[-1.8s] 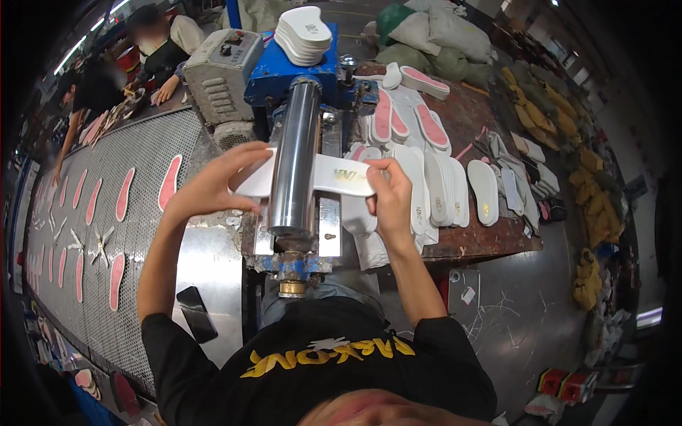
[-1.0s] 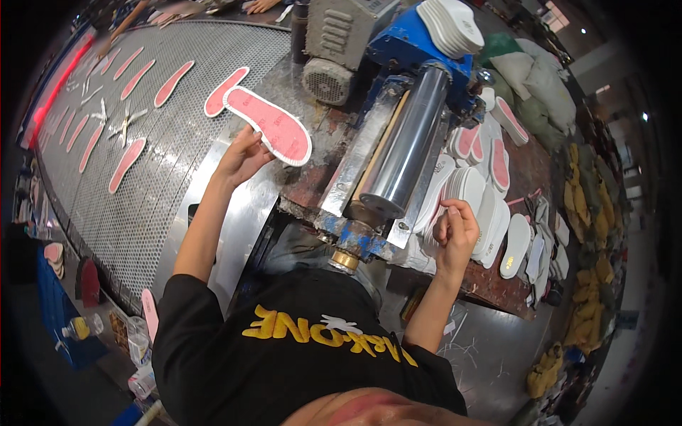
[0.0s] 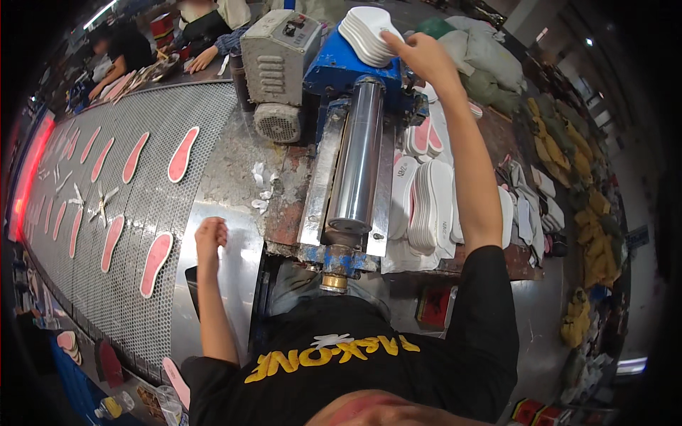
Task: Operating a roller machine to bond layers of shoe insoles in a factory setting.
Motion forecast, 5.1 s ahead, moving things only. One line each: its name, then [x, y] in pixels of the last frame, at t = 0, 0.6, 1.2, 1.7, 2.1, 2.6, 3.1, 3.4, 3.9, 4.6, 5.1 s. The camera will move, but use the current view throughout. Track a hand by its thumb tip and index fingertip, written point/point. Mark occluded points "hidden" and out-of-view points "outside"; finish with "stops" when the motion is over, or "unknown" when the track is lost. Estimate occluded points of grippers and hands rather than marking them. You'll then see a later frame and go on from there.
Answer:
white and pink insole: [373, 28] [432, 120] [368, 167] [232, 107] [175, 156] [179, 193] [210, 158] [200, 161] [204, 159] stops
white and pink insole: hidden hidden hidden hidden hidden hidden [441, 203] [448, 200] [455, 209] [466, 219] [456, 212]
left hand: [215, 218]/[223, 220] [235, 227]/[243, 224] [299, 171]/[323, 119] [199, 135]/[232, 127] [146, 169]/[173, 164] [162, 202]/[168, 205] [196, 166]/[200, 173] [189, 171]/[190, 179] [191, 185]/[190, 188] [192, 173]/[195, 178] [197, 167]/[191, 168]
right hand: [393, 32]/[418, 39] [495, 100]/[484, 91] [403, 167]/[396, 167] [425, 176]/[418, 176] [430, 179]/[423, 181] [440, 191]/[435, 192] [462, 234]/[465, 229] [429, 231]/[446, 229] [451, 232]/[450, 225] [463, 244]/[477, 232] [467, 233]/[476, 221]

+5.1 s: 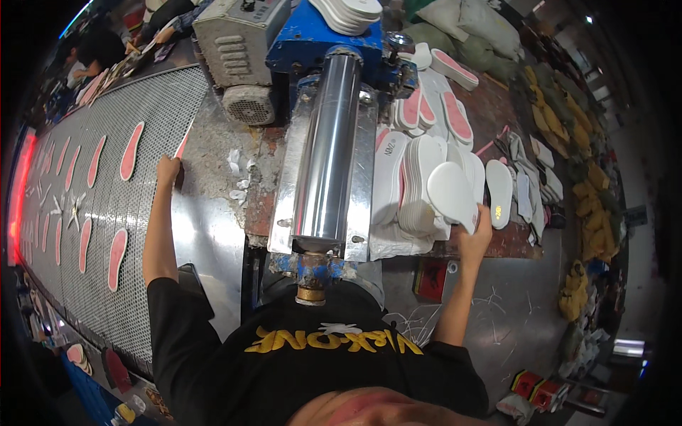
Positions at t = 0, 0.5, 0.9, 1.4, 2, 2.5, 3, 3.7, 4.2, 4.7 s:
white and pink insole: [183, 144] [179, 140] [179, 140] [179, 140] [179, 140] [179, 140] [157, 159] [132, 159] stops
white and pink insole: [453, 195] [367, 154] [265, 162] [185, 200] [142, 268] [131, 279] stops
white and pink insole: [357, 6] [357, 6] [357, 6] [357, 6] [357, 6] [357, 6] [357, 6] [357, 6] outside [440, 102]
left hand: [176, 157]/[171, 158] [278, 193]/[300, 122] [241, 182]/[256, 118] [207, 196]/[206, 167] [150, 259]/[155, 251] [156, 246]/[159, 237] [171, 173]/[171, 176] [157, 178]/[159, 180] [206, 179]/[210, 192] [207, 170]/[209, 161]
right hand: [465, 217]/[476, 204] [433, 171]/[431, 153] [383, 204]/[378, 189] [430, 195]/[429, 192] [423, 185]/[422, 183] [412, 123]/[411, 114] [474, 173]/[474, 167] [464, 145]/[464, 139] [350, 5]/[384, 0] [505, 105]/[493, 93]

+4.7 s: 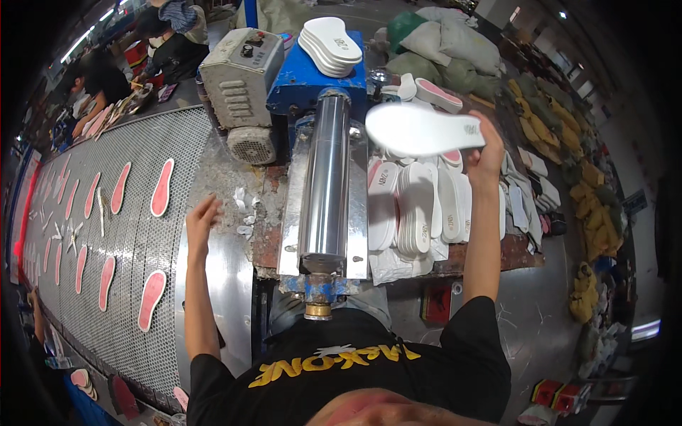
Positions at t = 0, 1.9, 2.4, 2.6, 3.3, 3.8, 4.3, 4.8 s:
white and pink insole: [424, 129] [185, 191] [194, 181] [194, 184] [193, 183] [191, 187] [190, 187] [184, 190]
white and pink insole: hidden [416, 198] [416, 198] [416, 198] [423, 199] [429, 196] [446, 204] [402, 187]
left hand: [214, 205]/[216, 197] [170, 218]/[173, 216] [184, 210]/[184, 207] [185, 210]/[185, 206] [184, 213]/[183, 208] [182, 214]/[183, 209] [178, 213]/[178, 207] [234, 164]/[238, 147]
right hand: [484, 122]/[471, 113] [422, 220]/[418, 224] [436, 232]/[432, 232] [448, 225]/[453, 218] [416, 240]/[432, 234] [443, 228]/[453, 217] [481, 232]/[478, 220] [462, 177]/[451, 172]

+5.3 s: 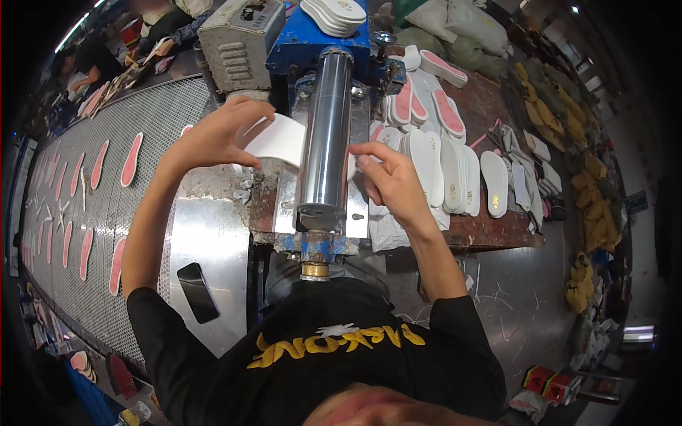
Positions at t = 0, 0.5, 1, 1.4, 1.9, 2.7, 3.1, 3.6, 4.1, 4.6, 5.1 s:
white and pink insole: [186, 130] [186, 130] [186, 130] [186, 130] [186, 130] [154, 163] [141, 158] stops
white and pink insole: [279, 138] [171, 187] [139, 270] [143, 282] [122, 279] stops
white and pink insole: [341, 9] [341, 9] [341, 9] [341, 9] [341, 9] [341, 9] [341, 9] outside [330, 1] [391, 60] [358, 134]
left hand: [258, 165]/[273, 114] [208, 184]/[212, 162] [154, 260]/[159, 252] [155, 273]/[164, 266] [162, 194]/[167, 192] [167, 180]/[170, 183] [165, 195]/[169, 199] [181, 196]/[183, 202] [185, 197]/[181, 201] [180, 197]/[178, 200] [281, 172]/[300, 109]
right hand: [365, 158]/[353, 153] [412, 179]/[401, 171] [408, 178]/[399, 176] [412, 180]/[404, 178] [441, 192]/[433, 191] [446, 200]/[439, 198] [452, 188]/[445, 187] [338, 11]/[369, 7] [331, 16]/[367, 6] [460, 45]/[446, 36] [423, 128]/[415, 126]

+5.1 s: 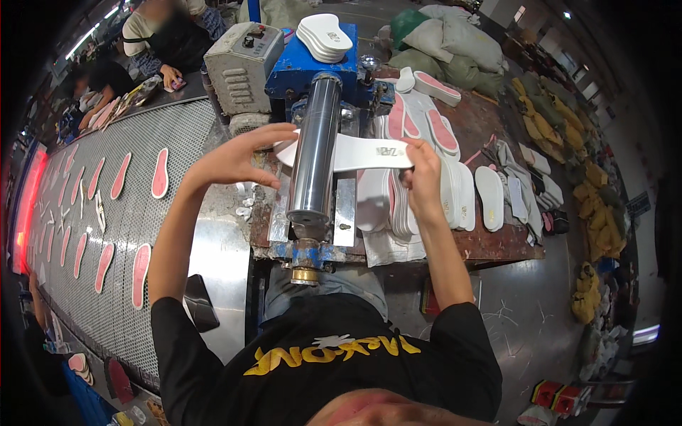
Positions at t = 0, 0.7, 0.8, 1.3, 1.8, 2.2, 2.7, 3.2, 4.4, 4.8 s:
white and pink insole: [350, 153] [190, 127] [182, 133] [164, 201] [188, 187] [190, 188] [190, 175] [191, 173] [174, 190] [174, 190]
white and pink insole: hidden hidden hidden hidden hidden [403, 167] [420, 185] [421, 180] [261, 166] [219, 175]
left hand: [278, 187]/[296, 131] [166, 154]/[199, 144] [156, 155]/[191, 147] [156, 205]/[163, 207] [174, 200]/[174, 193] [183, 199]/[184, 195] [179, 198]/[180, 194] [181, 195]/[182, 190] [237, 188]/[249, 138] [218, 192]/[228, 171]
right hand: [411, 145]/[404, 144] [394, 168]/[388, 169] [393, 168]/[388, 170] [398, 172]/[394, 175] unknown

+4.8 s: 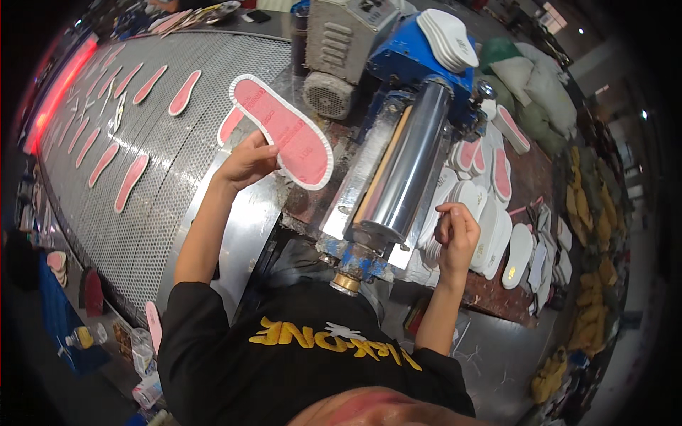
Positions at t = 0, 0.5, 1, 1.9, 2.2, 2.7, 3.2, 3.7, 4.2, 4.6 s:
white and pink insole: [282, 130] [181, 195] [173, 211] [173, 272] stops
left hand: [275, 147]/[291, 127] [178, 194]/[187, 189] [170, 212]/[180, 208] [304, 308]/[286, 285] [306, 320]/[285, 289] [308, 337]/[311, 306] [309, 346]/[310, 306] [289, 350]/[287, 304] [289, 344]/[288, 293] [296, 351]/[303, 307]
right hand: [455, 206]/[438, 209] [456, 207]/[441, 210] [460, 213]/[446, 218] [330, 312]/[326, 300] [327, 323]/[321, 315] [320, 343]/[313, 338] [319, 341]/[317, 336] [332, 339]/[347, 324] [309, 329]/[303, 326] [315, 328]/[307, 329]

